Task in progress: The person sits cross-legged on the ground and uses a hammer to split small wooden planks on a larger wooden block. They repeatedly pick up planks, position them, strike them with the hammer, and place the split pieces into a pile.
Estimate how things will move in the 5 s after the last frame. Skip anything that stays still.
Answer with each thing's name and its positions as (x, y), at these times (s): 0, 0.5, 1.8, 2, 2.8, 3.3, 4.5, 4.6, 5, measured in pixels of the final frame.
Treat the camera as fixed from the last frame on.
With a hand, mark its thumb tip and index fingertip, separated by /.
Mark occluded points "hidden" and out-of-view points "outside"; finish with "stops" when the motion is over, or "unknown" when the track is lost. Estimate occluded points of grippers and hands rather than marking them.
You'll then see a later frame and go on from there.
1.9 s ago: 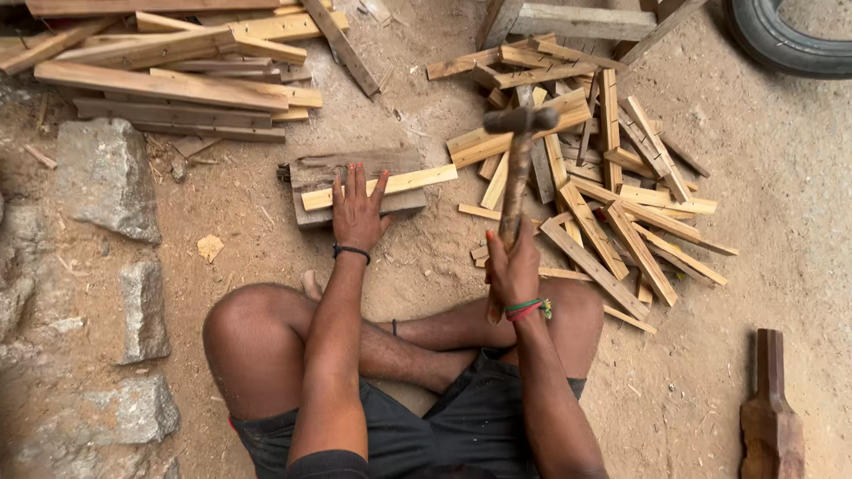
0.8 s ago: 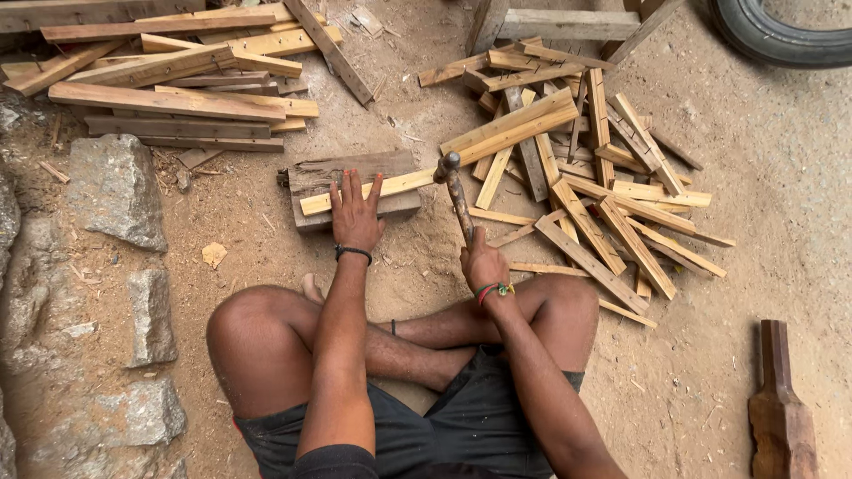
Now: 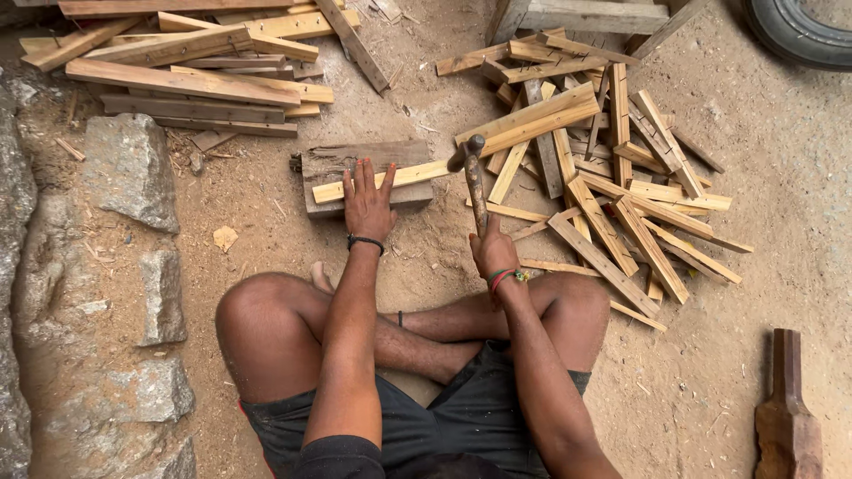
ball-peen hammer with wooden handle: (477, 196) (483, 220) (533, 198) (477, 187) (603, 154) (496, 200) (480, 266) stops
thin pale wooden plank: (386, 180) (387, 185) (426, 172) (427, 170) (427, 171) (424, 173) (396, 168) stops
left hand: (396, 214)/(390, 163) (403, 215)/(390, 165) (443, 201)/(423, 153) (444, 203)/(423, 152) (440, 206)/(420, 152) (438, 206)/(417, 154) (348, 146)/(385, 136) (346, 150)/(354, 129) (411, 203)/(372, 200)
right hand: (474, 236)/(491, 225) (477, 254)/(494, 244) (498, 239)/(518, 230) (473, 229)/(489, 215) (548, 199)/(568, 195) (496, 244)/(511, 235) (470, 278)/(477, 283) (470, 276)/(476, 282) (483, 271)/(476, 278)

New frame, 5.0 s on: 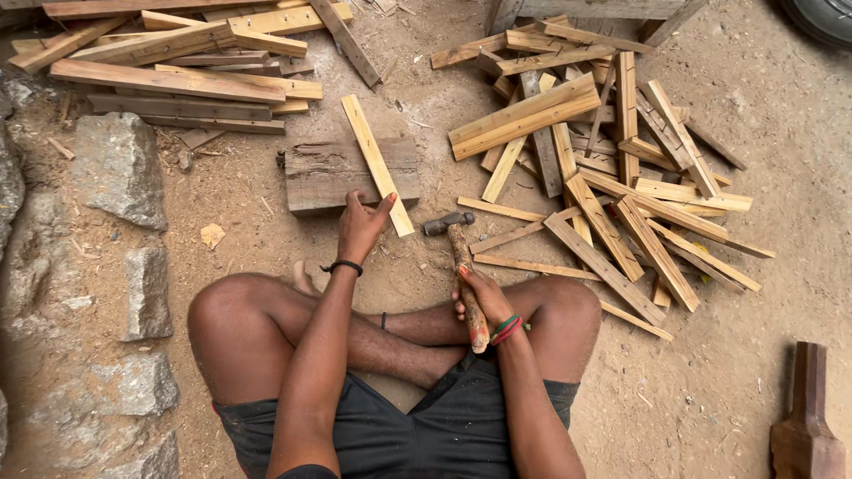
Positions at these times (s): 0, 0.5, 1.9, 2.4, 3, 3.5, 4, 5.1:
ball-peen hammer with wooden handle: (465, 269) (457, 272) (480, 249) (513, 193) (529, 178) (517, 204) (435, 243) (457, 277)
thin pale wooden plank: (378, 165) (387, 157) (410, 202) (407, 204) (406, 206) (406, 199) (402, 204) (391, 167)
left hand: (395, 198)/(358, 193) (384, 215)/(366, 205) (378, 230)/(377, 241) (376, 234)/(375, 252) (376, 235)/(377, 248) (378, 234)/(378, 251) (375, 238)/(376, 248) (354, 223)/(348, 230)
right hand: (466, 270)/(460, 276) (453, 306)/(449, 299) (463, 309)/(471, 287) (482, 259)/(502, 248) (485, 255)/(503, 246) (490, 280)/(505, 268) (451, 295)/(465, 276) (454, 314)/(452, 313)

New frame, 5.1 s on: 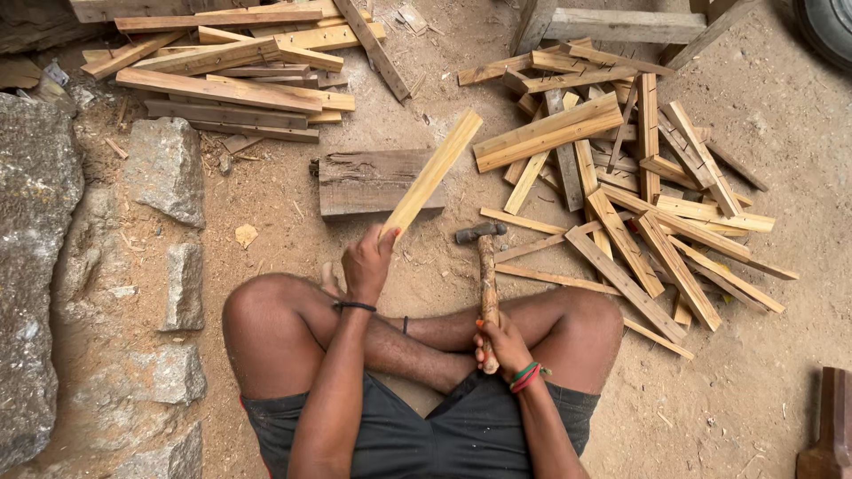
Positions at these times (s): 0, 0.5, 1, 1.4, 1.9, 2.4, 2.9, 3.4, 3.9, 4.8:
ball-peen hammer with wooden handle: (489, 286) (503, 275) (509, 286) (505, 285) (505, 285) (497, 284) (497, 280) (506, 279) (562, 231) (511, 218)
pale wooden plank with nail holes: (545, 124) (545, 124) (545, 124) (565, 132) (536, 145) (440, 179) (429, 192) (431, 196) (447, 207) (439, 206)
golden-brown wooden plank: (550, 141) (550, 141) (550, 141) (574, 147) (590, 151) (577, 149) stops
left hand: (393, 227)/(387, 234) (275, 44)/outside (422, 161)/(414, 133) (525, 155)/(526, 132) (496, 160)/(487, 142) (423, 220)/(396, 190) (406, 253)/(375, 208) (393, 251)/(382, 239) (402, 255)/(390, 248) (396, 257)/(386, 250)
right hand: (483, 322)/(482, 322) (491, 310)/(493, 314) (494, 326)/(498, 326) (491, 325)/(498, 327) (492, 325)/(498, 325) (487, 322)/(487, 321) (503, 298)/(496, 305) (494, 305)/(498, 304) (530, 286)/(542, 279) (517, 257)/(534, 251)

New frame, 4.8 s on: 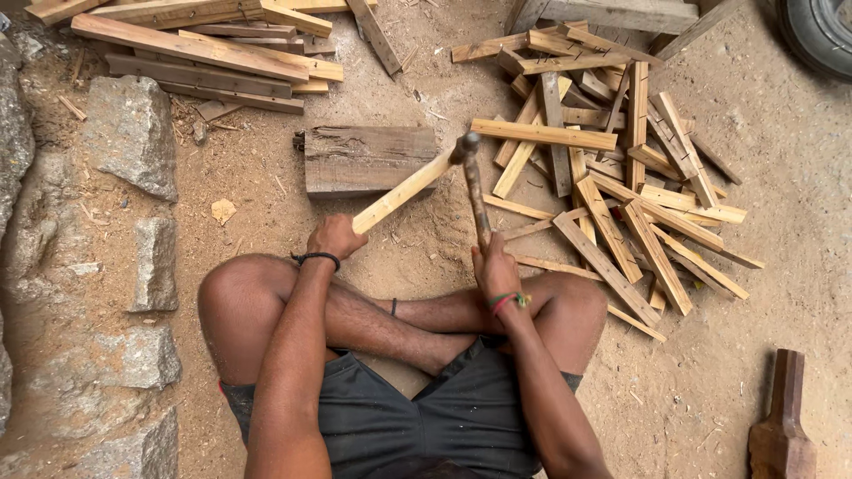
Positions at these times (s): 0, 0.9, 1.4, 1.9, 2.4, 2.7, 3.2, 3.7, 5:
ball-peen hammer with wooden handle: (478, 202) (546, 172) (536, 163) (527, 173) (501, 175) (488, 187) (500, 197) (569, 142) (498, 198)
pale wooden plank with nail holes: (406, 189) (407, 187) (407, 183) (407, 188) (406, 185) (404, 185) (406, 183) (406, 181) (434, 175)
left hand: (362, 241)/(352, 234) (363, 243)/(353, 237) (366, 242)/(353, 239) (365, 245)/(353, 241) (365, 244)/(355, 242) (362, 243)/(351, 240) (366, 232)/(350, 222) (366, 238)/(353, 234) (397, 234)/(386, 229)
right hand: (483, 242)/(500, 236) (507, 234)/(525, 228) (505, 226)/(519, 220) (497, 232)/(515, 227) (487, 233)/(503, 228) (487, 236)/(507, 233) (499, 238)/(513, 234) (531, 212)/(546, 211) (487, 246)/(500, 244)

